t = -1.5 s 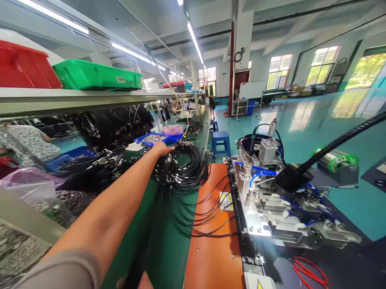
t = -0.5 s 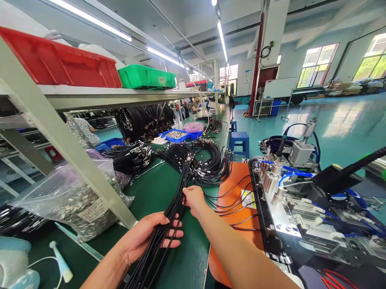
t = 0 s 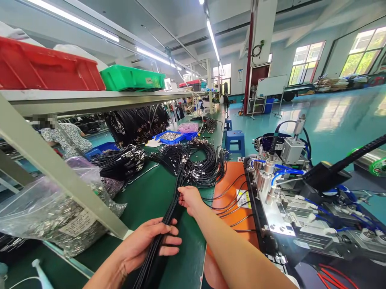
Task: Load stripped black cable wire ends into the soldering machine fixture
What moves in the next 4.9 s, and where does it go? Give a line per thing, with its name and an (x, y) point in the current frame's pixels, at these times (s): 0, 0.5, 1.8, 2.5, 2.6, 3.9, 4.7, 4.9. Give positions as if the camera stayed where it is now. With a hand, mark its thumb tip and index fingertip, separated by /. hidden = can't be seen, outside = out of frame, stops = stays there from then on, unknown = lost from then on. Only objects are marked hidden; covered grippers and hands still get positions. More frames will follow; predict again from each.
large bundle of black cables: (171, 210) (170, 212) (162, 205) (179, 190) stops
small bunch of black cables: hidden hidden (186, 229) (226, 245) (229, 246) (235, 239) (237, 235) (238, 235)
black cable with stripped end: hidden hidden hidden hidden hidden (283, 277) (286, 267) (286, 263)
left hand: (174, 227)/(176, 223) (173, 223)/(170, 223) (166, 217)/(157, 219) (206, 216)/(214, 209) (209, 211)/(217, 209) (273, 288)/(277, 266) (281, 278)/(284, 274) (281, 273)/(277, 278)
right hand: (178, 186)/(178, 188) (176, 192)/(175, 194) (187, 194)/(185, 195) (233, 276)/(226, 265) (240, 281)/(230, 269) outside/(307, 284) (291, 269)/(287, 273) (300, 270)/(298, 262)

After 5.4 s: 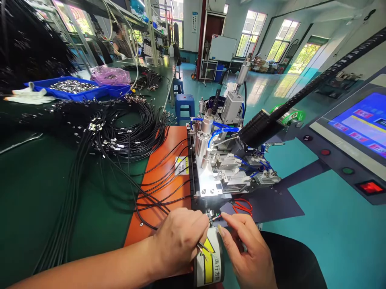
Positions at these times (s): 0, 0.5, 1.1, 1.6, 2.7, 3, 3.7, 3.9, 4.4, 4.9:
black cable with stripped end: (210, 221) (210, 219) (210, 219) (212, 221) (210, 220) (209, 216) (207, 214) stops
left hand: (208, 230)/(202, 240) (208, 226)/(201, 236) (208, 226)/(201, 236) (207, 227)/(200, 239) (206, 227)/(200, 237) (197, 227)/(206, 226) (192, 223)/(205, 221) (194, 222)/(205, 220) (197, 221)/(204, 221) (190, 226)/(204, 219)
right hand: (225, 231)/(220, 217) (224, 237)/(219, 219) (224, 234)/(219, 219) (220, 224)/(217, 230) (217, 210)/(221, 224) (217, 209)/(217, 223) (216, 207)/(214, 219) stops

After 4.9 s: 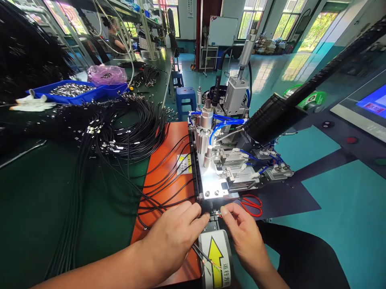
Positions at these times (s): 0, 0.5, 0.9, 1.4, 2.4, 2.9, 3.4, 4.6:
black cable with stripped end: hidden hidden hidden hidden hidden hidden (214, 231) (217, 223)
left hand: (195, 229)/(209, 221) (193, 233)/(209, 224) (195, 235)/(211, 223) (193, 234)/(207, 224) (193, 232)/(197, 232) (197, 242)/(206, 225) (203, 241)/(217, 237) (212, 232)/(213, 237)
right hand: (224, 208)/(221, 217) (224, 217)/(222, 226) (225, 213)/(223, 221) (224, 212)/(220, 216) (221, 208)/(220, 221) (216, 258)/(210, 250) (220, 239)/(216, 231) (234, 219)/(226, 215)

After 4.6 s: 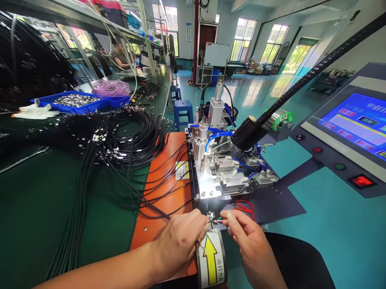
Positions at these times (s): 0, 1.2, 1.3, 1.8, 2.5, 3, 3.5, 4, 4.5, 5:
black cable with stripped end: (212, 222) (213, 226) (213, 226) (212, 225) (213, 226) (212, 225) (212, 224) (210, 215) stops
left hand: (208, 229)/(208, 234) (207, 231)/(206, 240) (208, 231)/(206, 241) (210, 236)/(203, 243) (208, 240)/(203, 245) (207, 245)/(204, 243) (205, 236)/(206, 237) (200, 222)/(209, 223) stops
right hand: (226, 216)/(220, 215) (226, 216)/(222, 224) (226, 217)/(221, 225) (219, 224)/(218, 229) (222, 222)/(223, 233) (221, 218)/(223, 233) (221, 216)/(225, 232) (218, 210)/(221, 224) (217, 210)/(218, 224) (217, 210)/(217, 223)

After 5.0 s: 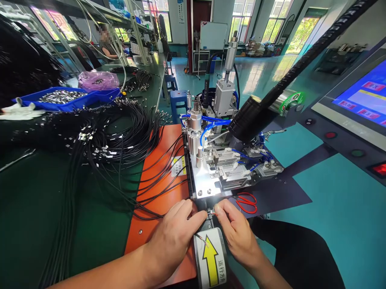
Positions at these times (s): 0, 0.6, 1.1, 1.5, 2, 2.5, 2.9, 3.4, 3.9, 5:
left hand: (198, 221)/(206, 221) (199, 224)/(203, 229) (201, 223)/(206, 224) (203, 224)/(213, 216) (202, 228)/(215, 216) (202, 225)/(211, 218) (201, 225)/(210, 218) (202, 224)/(211, 218) (201, 224)/(210, 219) (204, 226)/(214, 215)
right hand: (217, 208)/(218, 222) (217, 208)/(216, 221) (216, 208)/(218, 221) (216, 208)/(217, 220) (223, 211)/(218, 216) (219, 216)/(216, 223) (219, 216)/(217, 224) (219, 216)/(218, 225) (223, 210)/(221, 216) (217, 209)/(217, 223)

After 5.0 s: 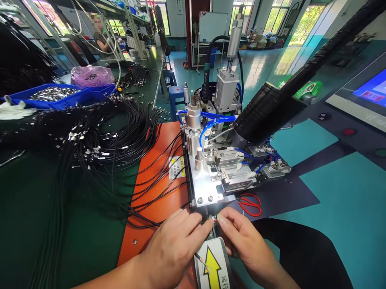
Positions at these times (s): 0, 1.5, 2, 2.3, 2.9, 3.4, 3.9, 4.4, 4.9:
right hand: (219, 216)/(220, 231) (217, 211)/(218, 228) (219, 217)/(221, 229) (220, 220)/(221, 230) (223, 224)/(221, 230) stops

